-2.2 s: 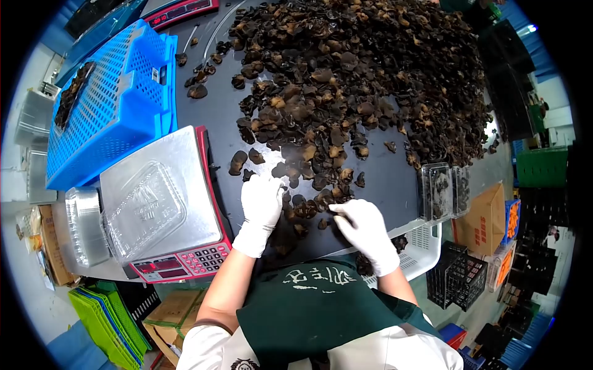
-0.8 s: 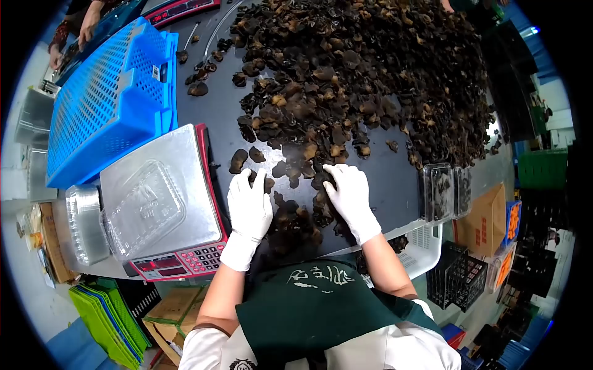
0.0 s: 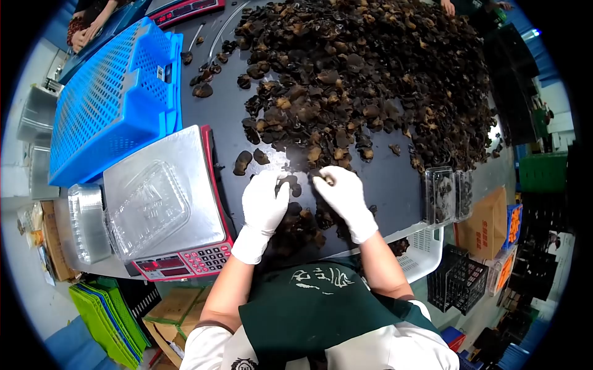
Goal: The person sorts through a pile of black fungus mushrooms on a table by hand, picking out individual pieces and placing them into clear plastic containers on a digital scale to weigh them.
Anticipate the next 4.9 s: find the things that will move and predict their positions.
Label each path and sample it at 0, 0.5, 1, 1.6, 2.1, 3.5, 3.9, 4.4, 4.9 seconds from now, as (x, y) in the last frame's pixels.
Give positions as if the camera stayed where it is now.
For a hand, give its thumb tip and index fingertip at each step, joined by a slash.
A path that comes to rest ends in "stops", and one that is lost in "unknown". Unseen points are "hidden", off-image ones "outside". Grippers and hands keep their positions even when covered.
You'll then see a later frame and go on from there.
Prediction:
oval black fungus piece: (243, 163) (243, 163) (243, 163) (243, 163) (243, 163) (243, 163) (258, 173) (270, 196) (270, 196)
black fungus piece: (261, 156) hidden hidden (274, 197) hidden hidden hidden hidden hidden
small black fungus piece: (372, 210) (372, 210) (372, 210) (372, 210) (372, 210) (372, 210) (371, 221) (368, 237) hidden
left hand: (285, 183)/(285, 177) (280, 166)/(280, 157) (283, 179)/(280, 177) (301, 218)/(301, 211) (263, 193)/(262, 187) (300, 183)/(300, 165) (258, 182)/(257, 169) (279, 246)/(273, 239) (275, 268)/(270, 260)
right hand: (317, 181)/(322, 176) (389, 248)/(384, 237) (336, 203)/(332, 198) (288, 166)/(290, 167) (288, 164)/(286, 163) (399, 227)/(398, 225) (352, 215)/(352, 214) (366, 237)/(370, 237) (292, 217)/(290, 214)

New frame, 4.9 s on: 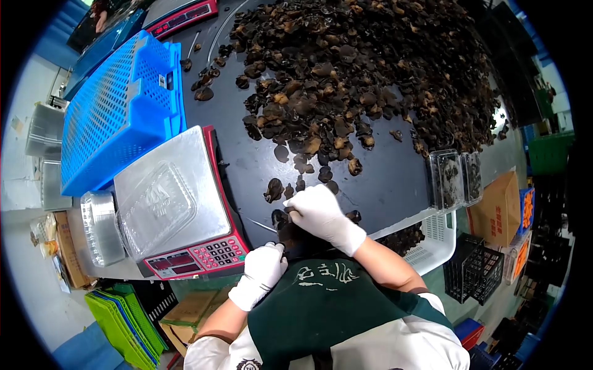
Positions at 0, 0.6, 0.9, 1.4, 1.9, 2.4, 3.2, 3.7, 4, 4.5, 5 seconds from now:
clear plastic container: (158, 208) (158, 208) (158, 208) (158, 208) (158, 208) (158, 208) (158, 208) (180, 211) stops
handful of black fungus: (292, 229) (292, 229) (310, 219) (305, 215) (356, 203) (357, 200) (330, 196) (197, 188) (191, 209) stops
small clump of black fungus: hidden hidden hidden hidden (303, 194) (317, 190) (140, 207) (157, 207) (160, 217) stops
left hand: (283, 260)/(278, 253) (289, 241)/(286, 209) (298, 248)/(283, 194) (300, 234)/(305, 195) (304, 197)/(303, 176) (322, 201)/(327, 186) (149, 210)/(141, 199) (161, 208)/(148, 191) (142, 214)/(140, 198) (161, 231)/(155, 214) (291, 240)/(298, 231)
right hand: (296, 208)/(294, 205) (343, 243)/(347, 212) (327, 241)/(334, 199) (312, 224)/(305, 208) (359, 179)/(352, 180) (366, 178)/(356, 177) (334, 168)/(326, 175) (174, 189)/(174, 183) (181, 187)/(176, 172) (344, 225)/(344, 213) (331, 204)/(329, 194)

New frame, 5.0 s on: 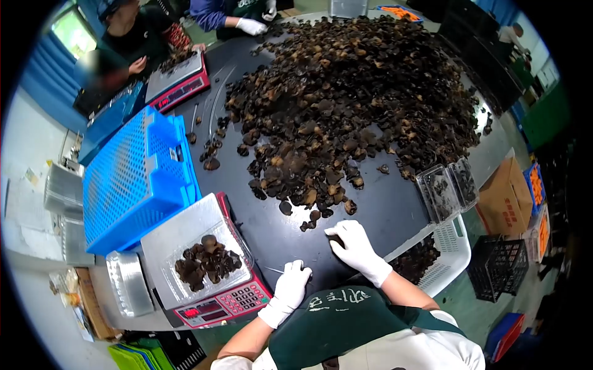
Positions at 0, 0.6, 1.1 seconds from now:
left hand: (305, 279)/(310, 271) (292, 218)/(289, 215) (319, 212)/(318, 206)
right hand: (333, 242)/(330, 234) (324, 230)/(322, 227) (341, 194)/(336, 181)

